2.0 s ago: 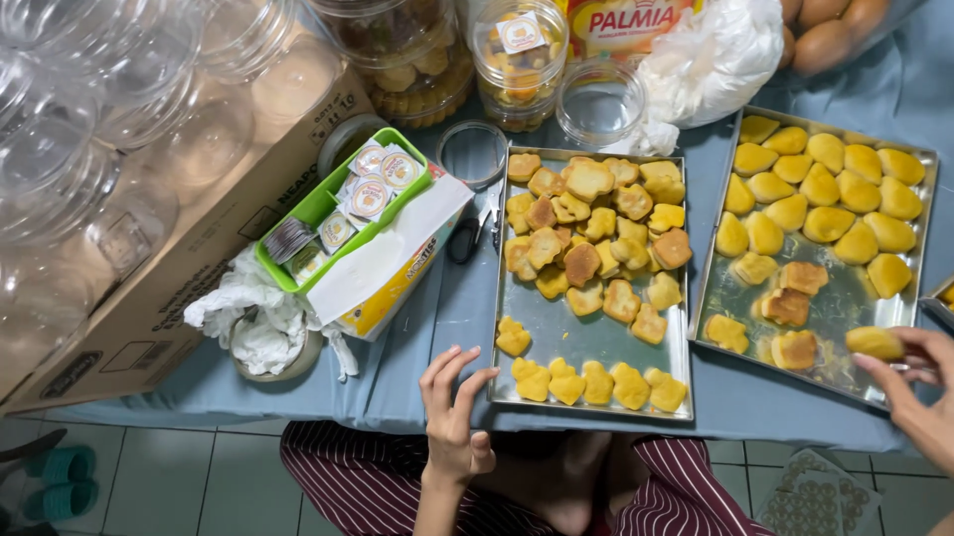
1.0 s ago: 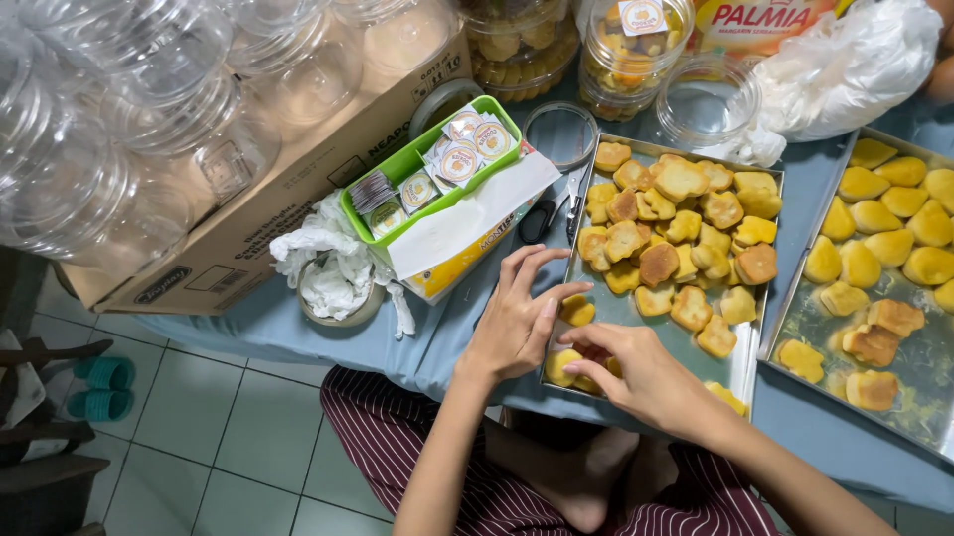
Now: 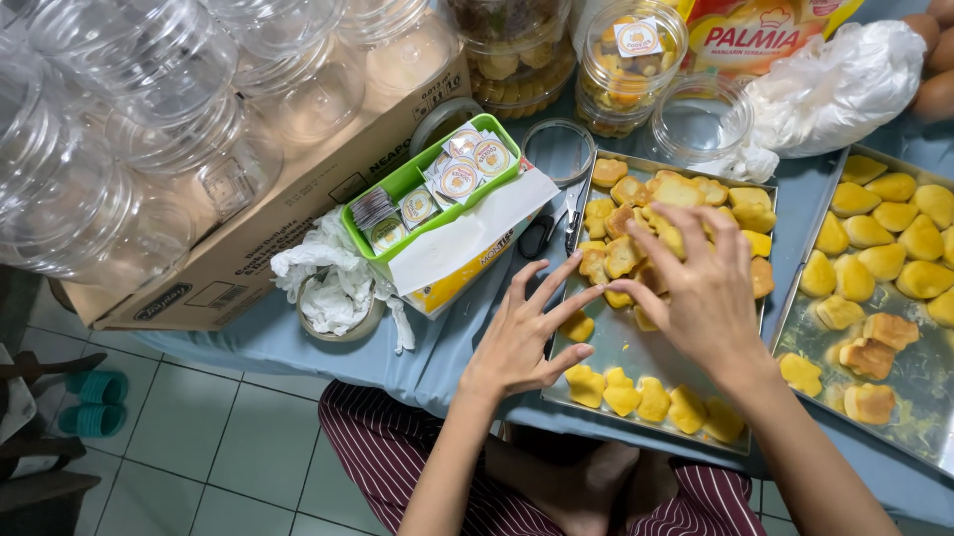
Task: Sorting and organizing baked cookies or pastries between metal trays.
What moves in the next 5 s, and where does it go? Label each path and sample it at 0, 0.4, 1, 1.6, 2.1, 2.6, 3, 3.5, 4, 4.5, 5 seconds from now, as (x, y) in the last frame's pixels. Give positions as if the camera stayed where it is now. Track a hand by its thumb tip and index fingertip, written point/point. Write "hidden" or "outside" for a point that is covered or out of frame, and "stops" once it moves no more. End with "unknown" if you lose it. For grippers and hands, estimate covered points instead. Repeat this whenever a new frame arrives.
plump yellow cookie: (665, 235) (638, 255) (585, 361) (561, 377) stops
yellow cookie with golden underside: (652, 313) (652, 313) (652, 313) (652, 313) (652, 313) (652, 313) (637, 318) (617, 326) (599, 350) stops
yellow cookie with golden underside: (688, 321) (688, 321) (688, 321) (688, 321) (688, 321) (688, 321) (688, 321) (688, 321) (688, 321) (667, 319) (647, 318)
left hand: (593, 347)/(601, 288) (590, 347)/(596, 281) (578, 343)/(577, 308) (566, 340)/(563, 325) (569, 353)/(576, 352) (553, 330)/(573, 325) (569, 337)/(565, 342) (579, 361)/(571, 344) (581, 370)/(573, 342) (594, 398)/(601, 354) (595, 397)/(599, 355)
right hand: (611, 283)/(630, 219) (645, 269)/(638, 228) (599, 367)/(593, 346) (562, 389)/(567, 352) (590, 349)/(587, 331) (587, 344)/(577, 321) (624, 301)/(637, 262) (625, 327)/(622, 300) (606, 345)/(612, 336) (616, 323)/(615, 306) (635, 335)/(641, 304)

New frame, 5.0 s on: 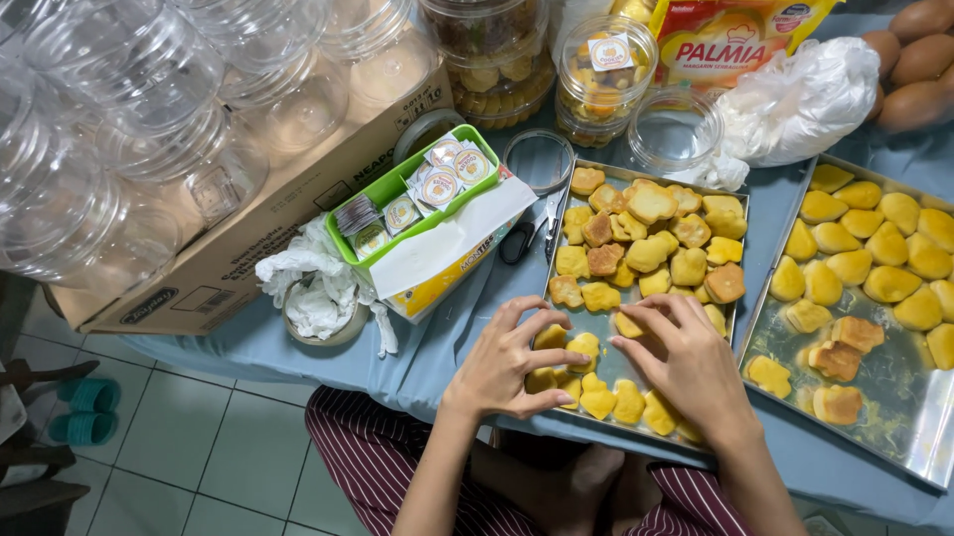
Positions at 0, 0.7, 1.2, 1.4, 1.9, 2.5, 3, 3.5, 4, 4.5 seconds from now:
yellow cookie with golden underside: (629, 323) (617, 352) (619, 359) (620, 359) (616, 367) stops
yellow cookie with golden underside: hidden hidden hidden hidden (665, 329) (668, 351) (649, 365) stops
right hand: (617, 340)/(623, 310) (627, 362)/(607, 346) (621, 373)/(611, 356) (621, 376)/(610, 336) (646, 341)/(659, 305) (669, 354)/(669, 312) (655, 388)/(650, 352) (685, 384)/(677, 346) (685, 388)/(686, 347) (710, 379)/(698, 347)

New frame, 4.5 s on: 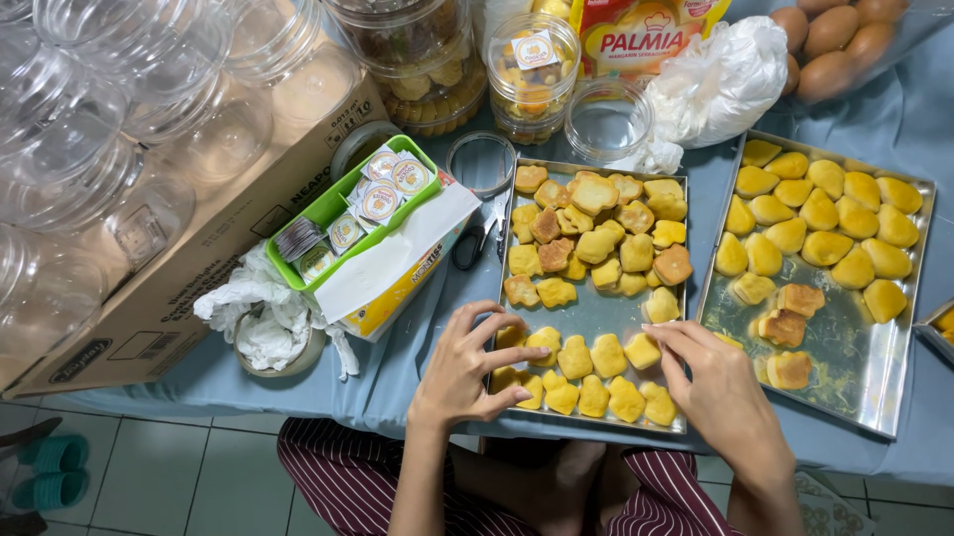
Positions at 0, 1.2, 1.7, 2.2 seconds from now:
pale yellow cookie: (642, 350) (633, 323) stops
yellow cookie with browned underside: (672, 265) (673, 265) (651, 358) (645, 361)
right hand: (663, 358)/(649, 328) (666, 279)/(669, 254) (658, 381)/(665, 345) (671, 369)/(672, 347)

